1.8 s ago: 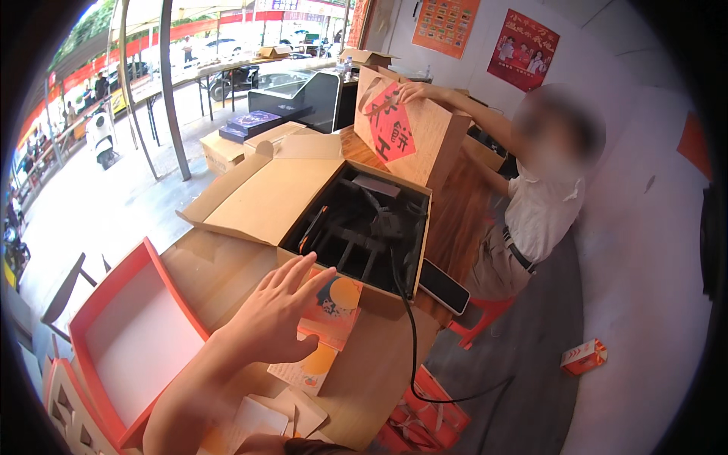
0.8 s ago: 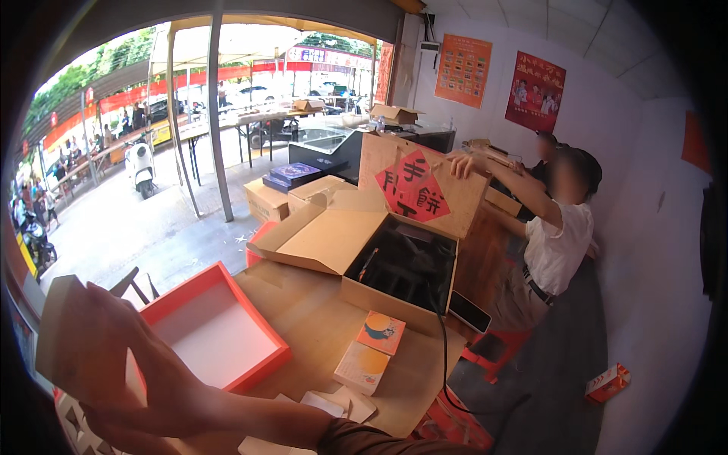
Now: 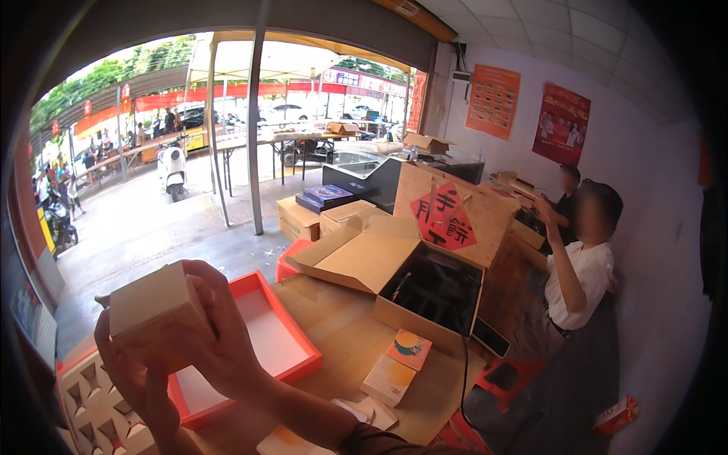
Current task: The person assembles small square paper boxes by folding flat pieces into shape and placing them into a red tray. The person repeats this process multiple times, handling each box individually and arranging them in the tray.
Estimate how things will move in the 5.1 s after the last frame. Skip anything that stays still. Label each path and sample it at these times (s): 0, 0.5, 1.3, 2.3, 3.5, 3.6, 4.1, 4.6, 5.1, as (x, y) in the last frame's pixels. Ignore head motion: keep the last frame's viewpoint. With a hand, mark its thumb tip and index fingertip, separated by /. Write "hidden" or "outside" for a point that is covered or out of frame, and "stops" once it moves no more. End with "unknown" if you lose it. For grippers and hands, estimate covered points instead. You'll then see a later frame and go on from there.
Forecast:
small cream and orange paper box with yellow moon print: (159, 315) (155, 311) (166, 304) (205, 285) (202, 313) (201, 314) (153, 334) (145, 342) (156, 344)
left hand: (151, 359)/(117, 303) (108, 347)/(103, 307) (145, 344)/(111, 302) (184, 328)/(152, 283) (195, 356)/(152, 317) (193, 357)/(148, 316) (121, 384)/(102, 332) (101, 372)/(99, 324) (117, 383)/(102, 340)
right hand: (168, 332)/(188, 261) (171, 328)/(180, 261) (169, 342)/(196, 257) (226, 268)/(226, 235) (206, 318)/(223, 257) (207, 322)/(223, 265) (198, 312)/(175, 287) (188, 344)/(174, 305) (197, 339)/(180, 302)

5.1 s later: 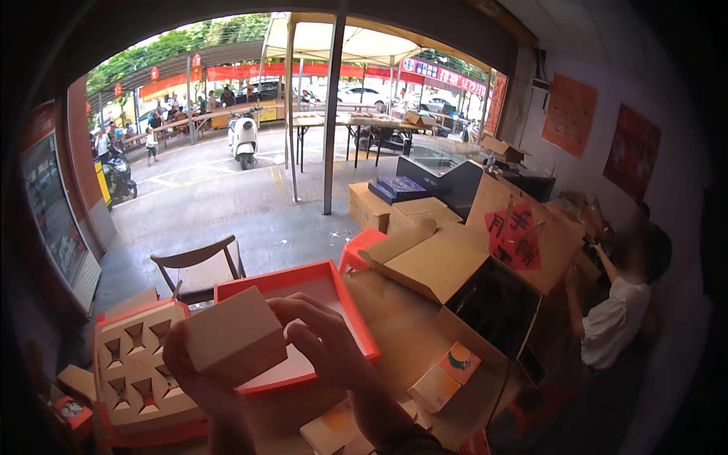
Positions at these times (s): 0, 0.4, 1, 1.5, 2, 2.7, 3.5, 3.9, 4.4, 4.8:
small cream and orange paper box with yellow moon print: (234, 337) (233, 338) (225, 354) (234, 354) (225, 336) (263, 319) (255, 313) (258, 304) (274, 302) (267, 305)
left hand: (184, 368)/(170, 322) (183, 354)/(181, 311) (189, 390)/(170, 342) (219, 380)/(183, 343) (201, 372)/(173, 329) (221, 345)/(196, 298) (212, 338)/(205, 308) (208, 336)/(201, 313) (230, 331)/(206, 322) (231, 329)/(210, 310)
right hand: (280, 337)/(268, 301) (292, 352)/(274, 305) (269, 367)/(258, 325) (264, 369)/(258, 328) (264, 344)/(278, 309) (281, 334)/(283, 296) (279, 327)/(280, 285) (287, 315)/(293, 277) (307, 292)/(313, 277) (294, 303)/(298, 288)

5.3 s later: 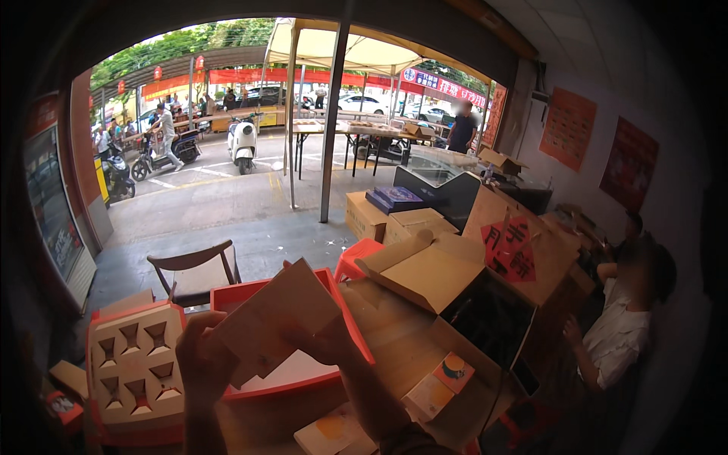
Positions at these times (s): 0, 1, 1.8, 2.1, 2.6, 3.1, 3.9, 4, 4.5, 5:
small cream and orange paper box with yellow moon print: (275, 321) (278, 323) (262, 333) (268, 342) (276, 327) (286, 377) (318, 453) (325, 454) (336, 444) (361, 428)
left hand: (241, 341)/(221, 318) (243, 345)/(233, 319) (227, 341)/(208, 318) (237, 347)/(221, 323) (218, 365)/(214, 353) (183, 398)/(142, 345) (308, 445)/(294, 433) (312, 446)/(305, 428) outside/(337, 441) (330, 454)/(334, 439)
right hand: (284, 327)/(282, 293) (298, 310)/(296, 283) (302, 318)/(292, 297) (299, 339)/(292, 331) (321, 322)/(314, 308) (292, 381)/(273, 367) (284, 383)/(263, 353) (278, 386)/(262, 360) outside outside

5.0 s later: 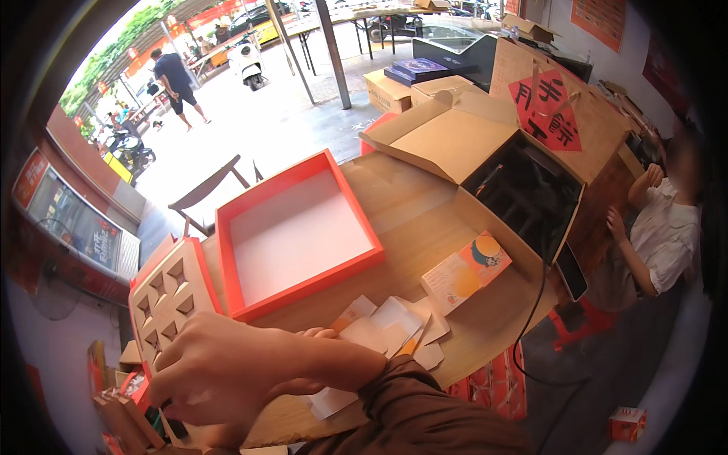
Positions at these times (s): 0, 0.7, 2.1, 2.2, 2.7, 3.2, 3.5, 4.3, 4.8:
small cream and orange paper box with teal moon print: (452, 283) (452, 283) (458, 283) (450, 275) (160, 228) (190, 226) (191, 233) (211, 233) (214, 238)
left hand: (341, 365)/(346, 347) (462, 313)/(456, 261) (453, 313)/(446, 277) (439, 302)/(437, 267) (211, 262)/(154, 224) (202, 289)/(162, 231) (203, 258)/(156, 226) (208, 262)/(162, 242) (215, 272)/(176, 242)
right hand: (179, 411)/(174, 405) outside outside outside (187, 249)/(205, 168) (188, 269)/(183, 180) (194, 263)/(166, 207) (222, 212)/(218, 187) (212, 221)/(219, 205)

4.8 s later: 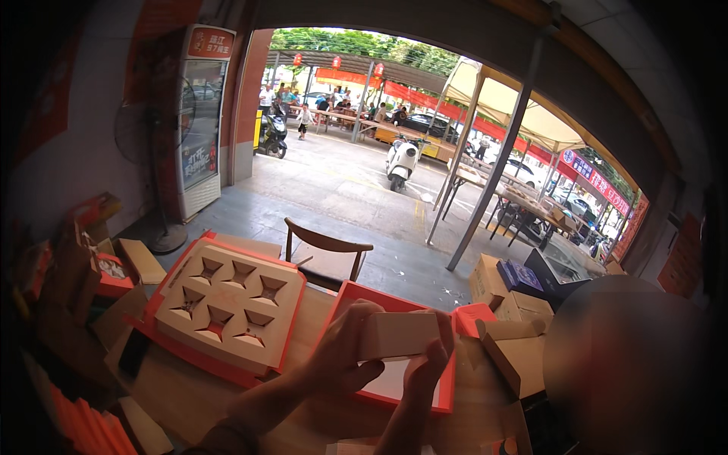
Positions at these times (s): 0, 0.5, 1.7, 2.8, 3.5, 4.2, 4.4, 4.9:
small cream and orange paper box with teal moon print: (399, 336) (405, 332) (394, 337) (388, 328) (408, 332) (407, 330) (406, 323) (414, 321)
left hand: (381, 358)/(379, 315) (402, 358)/(387, 311) (364, 346)/(376, 303) (354, 302)/(346, 295) (377, 355)/(377, 300) (356, 309)/(362, 299) (357, 315)/(362, 301) (382, 350)/(384, 311)
right hand: (441, 340)/(420, 318) (441, 339)/(423, 323) (422, 321)/(444, 318) (444, 336)/(438, 312) (445, 326)/(453, 304) (430, 345)/(449, 309) (421, 336)/(442, 304) (431, 318)/(445, 303)

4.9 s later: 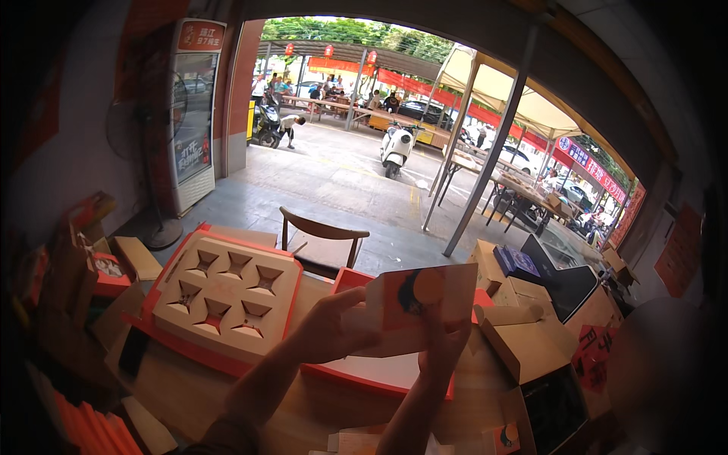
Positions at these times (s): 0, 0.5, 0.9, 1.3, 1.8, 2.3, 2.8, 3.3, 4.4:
small cream and orange paper box with teal moon print: (412, 307) (409, 312) (436, 306) (426, 305) (385, 320) (386, 323) (386, 329) (277, 352) (345, 440)
left hand: (381, 337)/(381, 297) (371, 314)/(373, 302) (368, 327)/(373, 311) (342, 306)/(344, 269) (361, 300)/(347, 293) (361, 304)/(347, 306) (361, 307)/(349, 310) (321, 339)/(326, 358) (347, 431)/(340, 421)
right hand: (429, 303)/(443, 288) (435, 305)/(439, 297) (463, 304)/(464, 300) (444, 310)/(454, 301) (403, 323)/(415, 296) (430, 312)/(438, 290) (432, 314)/(439, 303) (494, 362)/(494, 312) (565, 425)/(548, 421)

